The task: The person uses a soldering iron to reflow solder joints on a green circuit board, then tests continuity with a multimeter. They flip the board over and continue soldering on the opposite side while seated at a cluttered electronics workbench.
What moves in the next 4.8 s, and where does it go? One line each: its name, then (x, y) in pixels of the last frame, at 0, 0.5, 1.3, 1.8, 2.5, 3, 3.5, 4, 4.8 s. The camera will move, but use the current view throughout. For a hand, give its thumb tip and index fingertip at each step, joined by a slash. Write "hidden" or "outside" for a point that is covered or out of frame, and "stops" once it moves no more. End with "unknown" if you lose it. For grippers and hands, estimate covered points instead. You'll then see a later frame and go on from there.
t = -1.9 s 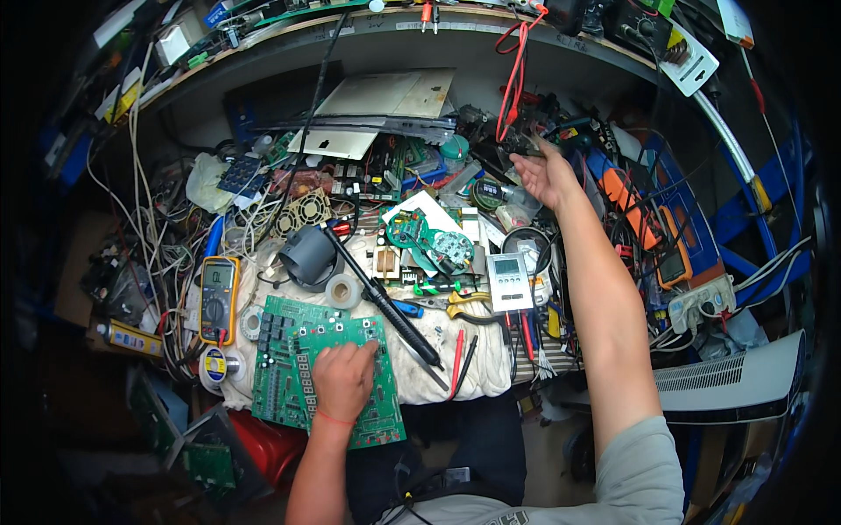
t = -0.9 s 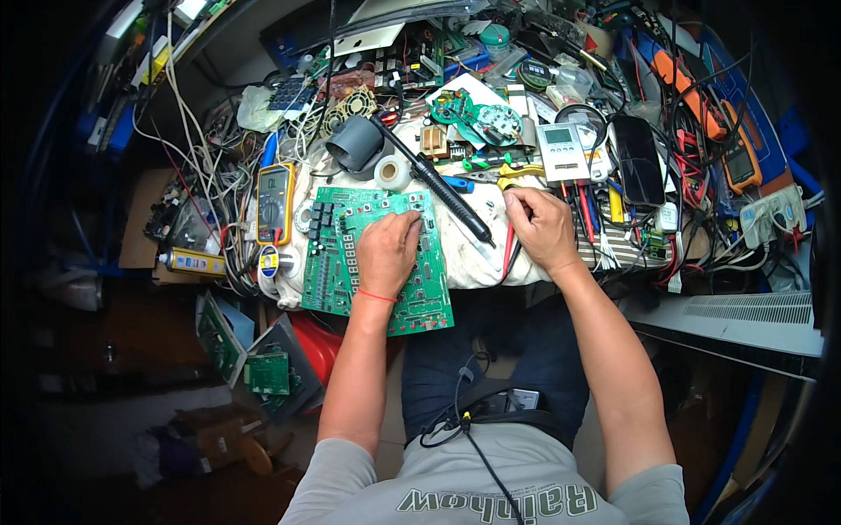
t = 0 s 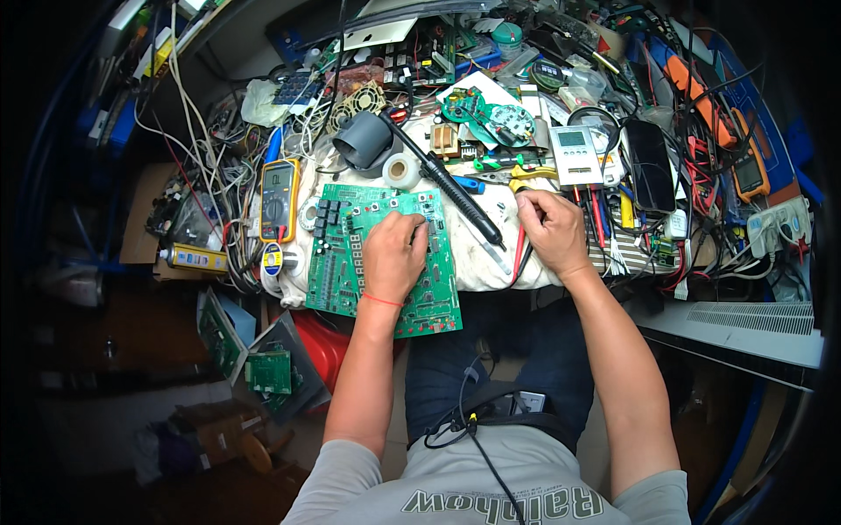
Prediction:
left hand: (424, 227)/(421, 222) (421, 223)/(420, 219) (426, 224)/(421, 224) (429, 221)/(423, 222) (432, 221)/(426, 222) (432, 221)/(426, 221) (433, 224)/(427, 224) (417, 233)/(415, 227) (342, 366)/(349, 357)
right hand: (520, 201)/(522, 199) (506, 206)/(506, 200) (445, 236)/(447, 222) (445, 235)/(447, 218) (446, 235)/(447, 218) (446, 235)/(447, 218) (448, 235)/(448, 218) (459, 223)/(458, 204) (550, 223)/(551, 211)

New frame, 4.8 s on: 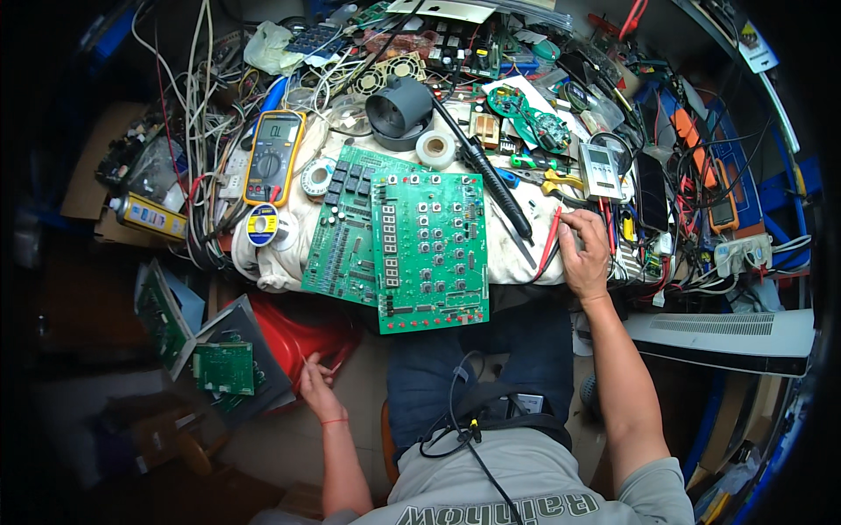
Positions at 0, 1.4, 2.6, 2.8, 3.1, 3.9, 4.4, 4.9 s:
red multimeter probe: (552, 234) (552, 234) (552, 234) (552, 234) (552, 234) (552, 234) (542, 267) (546, 269)
left hand: (308, 363)/(314, 352) (351, 337)/(356, 324) (356, 329)/(357, 316) (350, 327)/(357, 315) (366, 332)/(374, 323) (357, 319)/(370, 311) (252, 207)/(258, 203) (277, 158)/(267, 166)
right hand: (562, 228)/(564, 217) (544, 236)/(548, 219) (502, 234)/(511, 212) (551, 226)/(555, 208) (608, 240)/(610, 228) (572, 251)/(563, 230) (557, 257)/(551, 246) (564, 269)/(557, 257)

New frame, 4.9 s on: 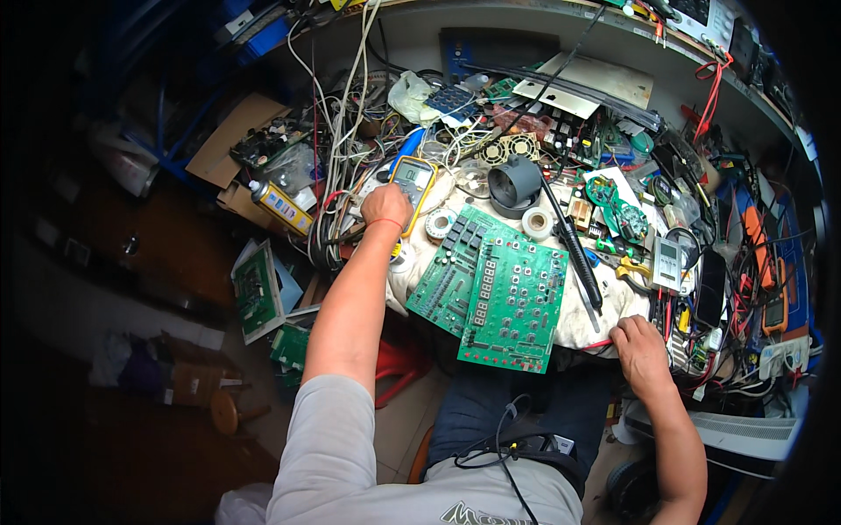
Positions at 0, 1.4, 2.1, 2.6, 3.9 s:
green circuit board with digit display and buttons: (515, 303) (515, 303) (515, 303) (515, 303) (561, 294)
red multimeter probe: (605, 343) (713, 439) (692, 433) (646, 436) (551, 399)
left hand: (405, 195)/(395, 199) (383, 155)/(381, 162) (392, 154)/(388, 163) (321, 238)/(339, 227) (537, 369)/(538, 362)
right hand: (620, 346)/(617, 335) (714, 434)/(707, 423) (692, 428)/(686, 419) (642, 425)/(652, 409) (543, 380)/(544, 354)

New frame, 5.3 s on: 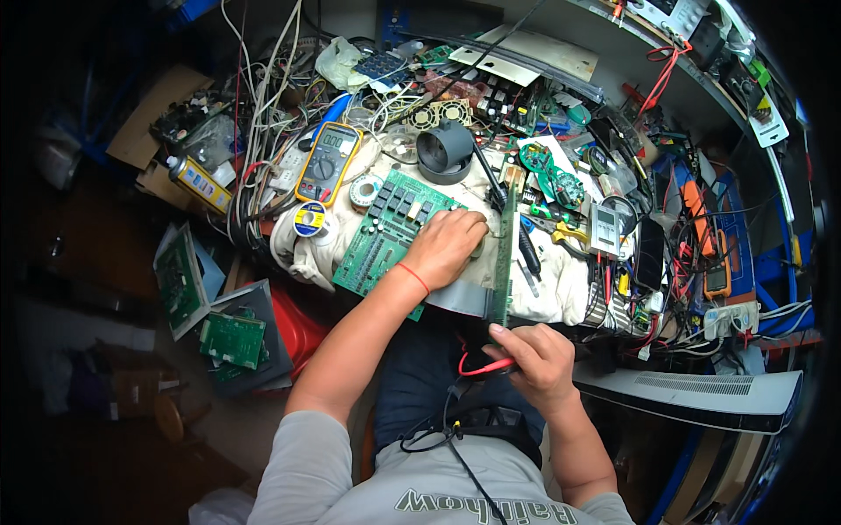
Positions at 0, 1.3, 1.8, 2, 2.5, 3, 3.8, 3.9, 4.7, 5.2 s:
green circuit board with digit display and buttons: (505, 256) (456, 263) stops
red multimeter probe: (501, 365) (478, 439) (427, 427) (307, 419) (447, 286) (455, 243) (477, 246) (476, 246) (477, 259) (477, 258)
black multimeter probe: (497, 373) hidden (483, 407) (572, 361) (528, 260) (536, 257) (525, 252) stops
left hand: (469, 253)/(484, 228) (473, 423)/(486, 398) (434, 409)/(437, 399) (304, 446)/(312, 376) (454, 287)/(452, 259) (470, 243)/(465, 233) (493, 244)/(482, 241) (491, 244)/(481, 241) (485, 259)/(486, 250) (483, 258)/(485, 249)
right hand: (489, 348)/(492, 325) (457, 441)/(452, 406) (468, 452)/(458, 401) (600, 385)/(563, 335) (549, 267)/(522, 251) (530, 249)/(524, 242) (524, 245)/(516, 248) (524, 246)/(516, 248) (517, 251)/(515, 248) (515, 250)/(514, 248)

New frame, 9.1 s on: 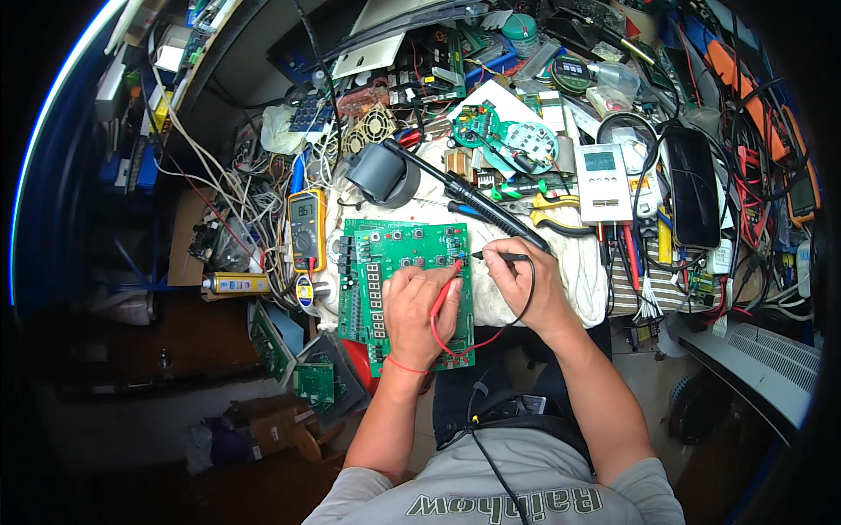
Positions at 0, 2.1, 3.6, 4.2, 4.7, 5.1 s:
red multimeter probe: (447, 286) (437, 270) (414, 291) (414, 353) (424, 359) (420, 357)
left hand: (457, 282)/(455, 269) (454, 263)/(450, 255) (426, 293)/(420, 279) (428, 353)/(424, 336) (438, 358)/(435, 339) (434, 355)/(430, 338)
right hand: (486, 258)/(490, 250) (490, 254)/(492, 251) (495, 251)/(497, 250) (496, 246)/(499, 247) stops

